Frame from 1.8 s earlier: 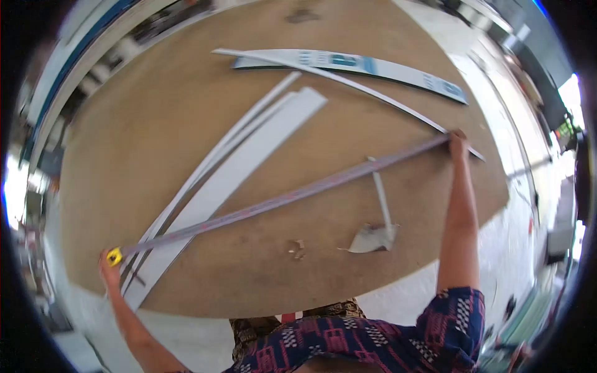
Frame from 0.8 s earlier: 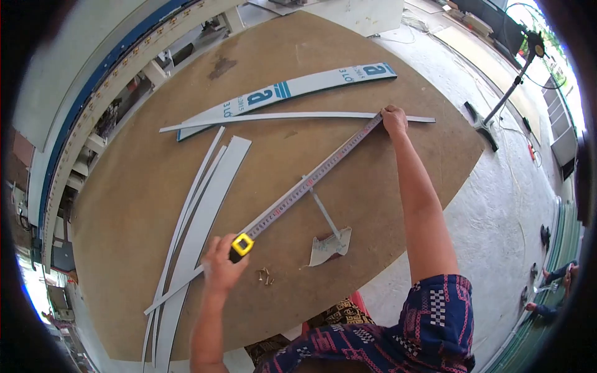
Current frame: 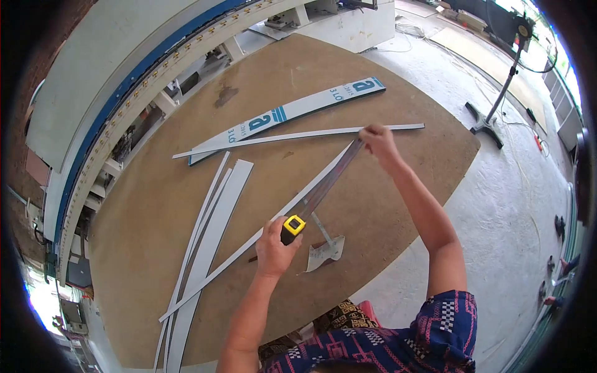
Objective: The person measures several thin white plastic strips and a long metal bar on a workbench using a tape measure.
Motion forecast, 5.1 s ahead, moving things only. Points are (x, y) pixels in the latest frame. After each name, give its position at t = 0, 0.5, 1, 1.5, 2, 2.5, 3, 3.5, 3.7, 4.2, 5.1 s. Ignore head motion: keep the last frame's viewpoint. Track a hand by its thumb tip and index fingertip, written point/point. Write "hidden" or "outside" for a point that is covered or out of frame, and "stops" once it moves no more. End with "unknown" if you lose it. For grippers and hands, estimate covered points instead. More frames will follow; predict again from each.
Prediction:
yellow and black tape measure: (293, 228) (270, 279) (216, 354) (205, 364) (208, 366) (208, 363) (174, 319) (159, 321) (161, 324) (151, 333) (169, 307)
thin white plastic strip: (267, 228) (267, 228) (249, 242) (243, 229) (310, 164) (307, 177) (229, 265) (219, 257) (224, 256) (204, 257) (242, 241)
left hand: (300, 238)/(285, 219) (284, 287)/(263, 272) (229, 359)/(209, 349) (213, 371)/(195, 360) (216, 371)/(202, 360) (213, 369)/(204, 355) (174, 327)/(171, 306) (156, 325)/(154, 311) (158, 326)/(156, 314) (151, 337)/(144, 322) (165, 310)/(163, 296)
right hand: (360, 133)/(360, 137) (285, 258)/(286, 253) (258, 244)/(249, 234) (248, 234)/(246, 227) (304, 172)/(313, 174) (304, 192)/(310, 189) (253, 278)/(242, 271) (340, 199)/(333, 168) (358, 188)/(355, 164) (354, 204)/(358, 197) (302, 251)/(294, 243)

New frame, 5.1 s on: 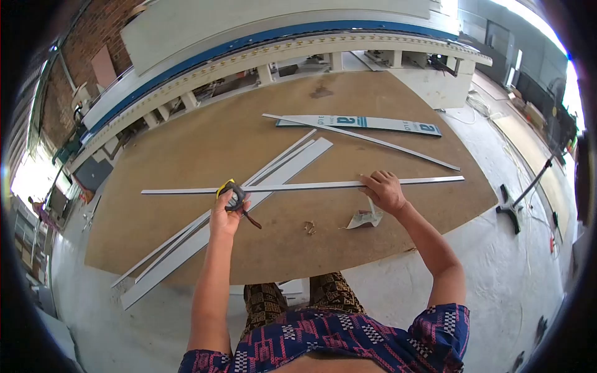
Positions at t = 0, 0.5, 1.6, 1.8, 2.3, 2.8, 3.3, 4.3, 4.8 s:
yellow and black tape measure: (231, 195) (215, 236) (209, 250) (210, 253) (201, 267) (194, 287) (186, 309) (193, 301) (212, 286)
thin white plastic strip: (308, 186) (383, 152) (374, 141) (372, 134) stops
thin white plastic strip: (246, 184) (246, 184) (246, 184) (246, 184) (246, 184) (246, 184) (246, 184) (246, 189) (318, 187)
left hand: (229, 192)/(230, 185) (211, 232)/(213, 228) (204, 244)/(203, 243) (202, 248)/(204, 247) (192, 263)/(198, 261) (190, 285)/(194, 279) (182, 305)/(187, 303) (186, 302)/(186, 296) (204, 285)/(210, 280)
right hand: (366, 189)/(364, 181) (403, 161)/(408, 162) (397, 145)/(401, 131) (376, 161)/(377, 150) (369, 222)/(372, 204) (325, 218)/(317, 209) (233, 206)/(224, 196) (227, 206)/(218, 201) (309, 193)/(305, 185)

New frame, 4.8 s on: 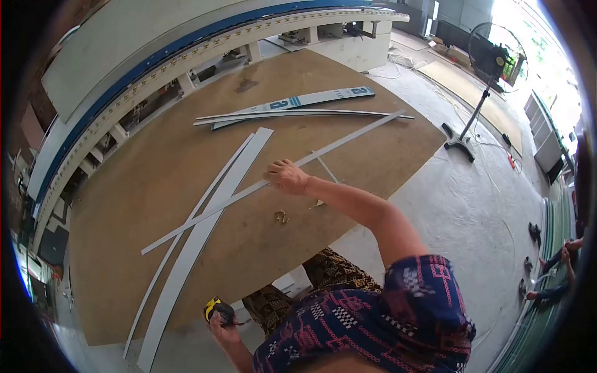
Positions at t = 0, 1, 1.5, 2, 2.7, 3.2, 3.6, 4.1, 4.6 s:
yellow and black tape measure: (219, 311) (243, 283) (280, 264) (297, 255) (243, 234) (243, 217) (242, 214) (240, 215) (214, 217)
thin white plastic strip: (274, 177) (280, 185) (280, 185) (280, 185) (280, 185) (290, 186) (290, 189) (284, 195) (281, 197)
left hand: (211, 314)/(214, 306) (250, 285)/(236, 277) (291, 270)/(277, 256) (302, 264)/(293, 248) (245, 246)/(233, 231) (245, 230)/(235, 216) (246, 227)/(236, 213) (245, 224)/(236, 209) (222, 224)/(212, 213)
right hand: (271, 185)/(265, 179) (260, 224)/(255, 214) (289, 254)/(285, 254) (317, 237)/(322, 234) (397, 129)/(396, 131) (397, 127)/(397, 130) (394, 129)/(394, 131) stops

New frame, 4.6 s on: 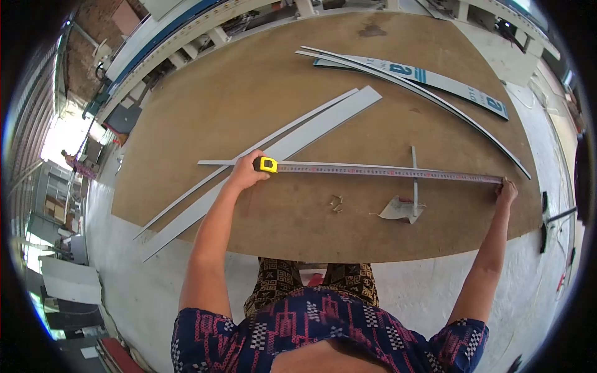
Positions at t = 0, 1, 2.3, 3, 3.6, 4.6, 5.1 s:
yellow and black tape measure: (266, 165) (186, 166) (188, 159) (197, 148) (190, 167) (168, 184) (179, 189)
thin white plastic strip: (359, 167) (341, 175) (317, 172) (357, 171) (359, 185) (315, 197) (297, 199)
left hand: (269, 177)/(265, 159) (189, 176)/(187, 163) (190, 171)/(190, 159) (180, 171)/(178, 157) (176, 183)/(177, 171) (172, 190)/(169, 178) (188, 194)/(183, 179)
right hand: (505, 175)/(503, 177) (509, 180)/(507, 182) (505, 185)/(507, 183) (505, 176)/(503, 178) (512, 184)/(510, 184) (531, 197)/(527, 195) (505, 179)/(504, 183)

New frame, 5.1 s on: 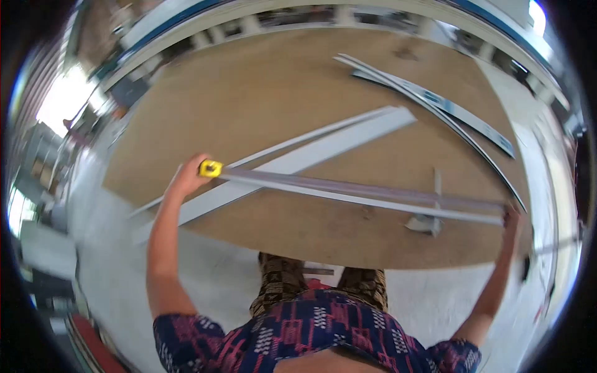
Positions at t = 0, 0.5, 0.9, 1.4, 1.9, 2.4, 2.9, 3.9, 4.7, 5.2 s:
yellow and black tape measure: (211, 169) (281, 228) (291, 265) (283, 267) (276, 262) (274, 265) (277, 269) (341, 265) (337, 276) (343, 274)
thin white plastic strip: (347, 198) (408, 215) (408, 215) (408, 215) (374, 194) (374, 194) (388, 179) stops
left hand: (213, 177)/(210, 159) (264, 232)/(264, 209) (292, 275)/(285, 252) (290, 282)/(281, 259) (282, 276)/(275, 256) (282, 278)/(275, 260) (286, 281)/(280, 263) (346, 280)/(343, 257) (344, 289)/(341, 265) (348, 283)/(347, 264)
right hand: (509, 204)/(508, 207) (430, 210)/(427, 212) (327, 257)/(330, 257) (386, 237)/(385, 225) (463, 229)/(467, 213) (460, 217)/(464, 210) (454, 204)/(457, 205) (408, 232)/(410, 228) (353, 272)/(354, 268) (358, 268)/(354, 264)

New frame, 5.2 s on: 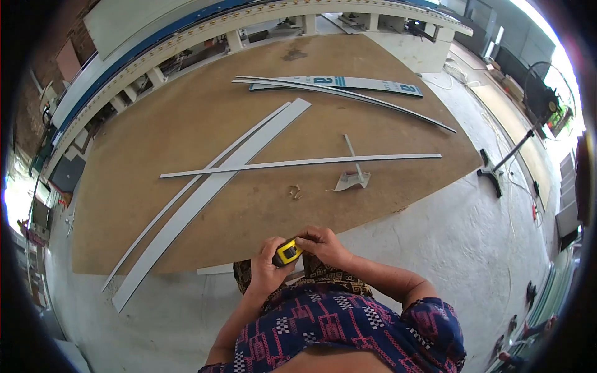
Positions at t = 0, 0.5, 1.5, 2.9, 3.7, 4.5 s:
yellow and black tape measure: (287, 252) (289, 251) (245, 194) (253, 180) (176, 176) (153, 170)
thin white plastic strip: (302, 162) (302, 162) (313, 164) (310, 172) (313, 177) (284, 181)
left hand: (296, 258)/(285, 240) (295, 259)/(285, 241) (242, 209)/(237, 188) (258, 190)/(255, 173) (176, 187)/(174, 171) (153, 185)/(150, 172)
right hand: (298, 242)/(295, 241) (304, 241)/(306, 244) (444, 153)/(443, 155) (436, 157)/(435, 159) (447, 166)/(449, 164) (454, 159)/(455, 164)

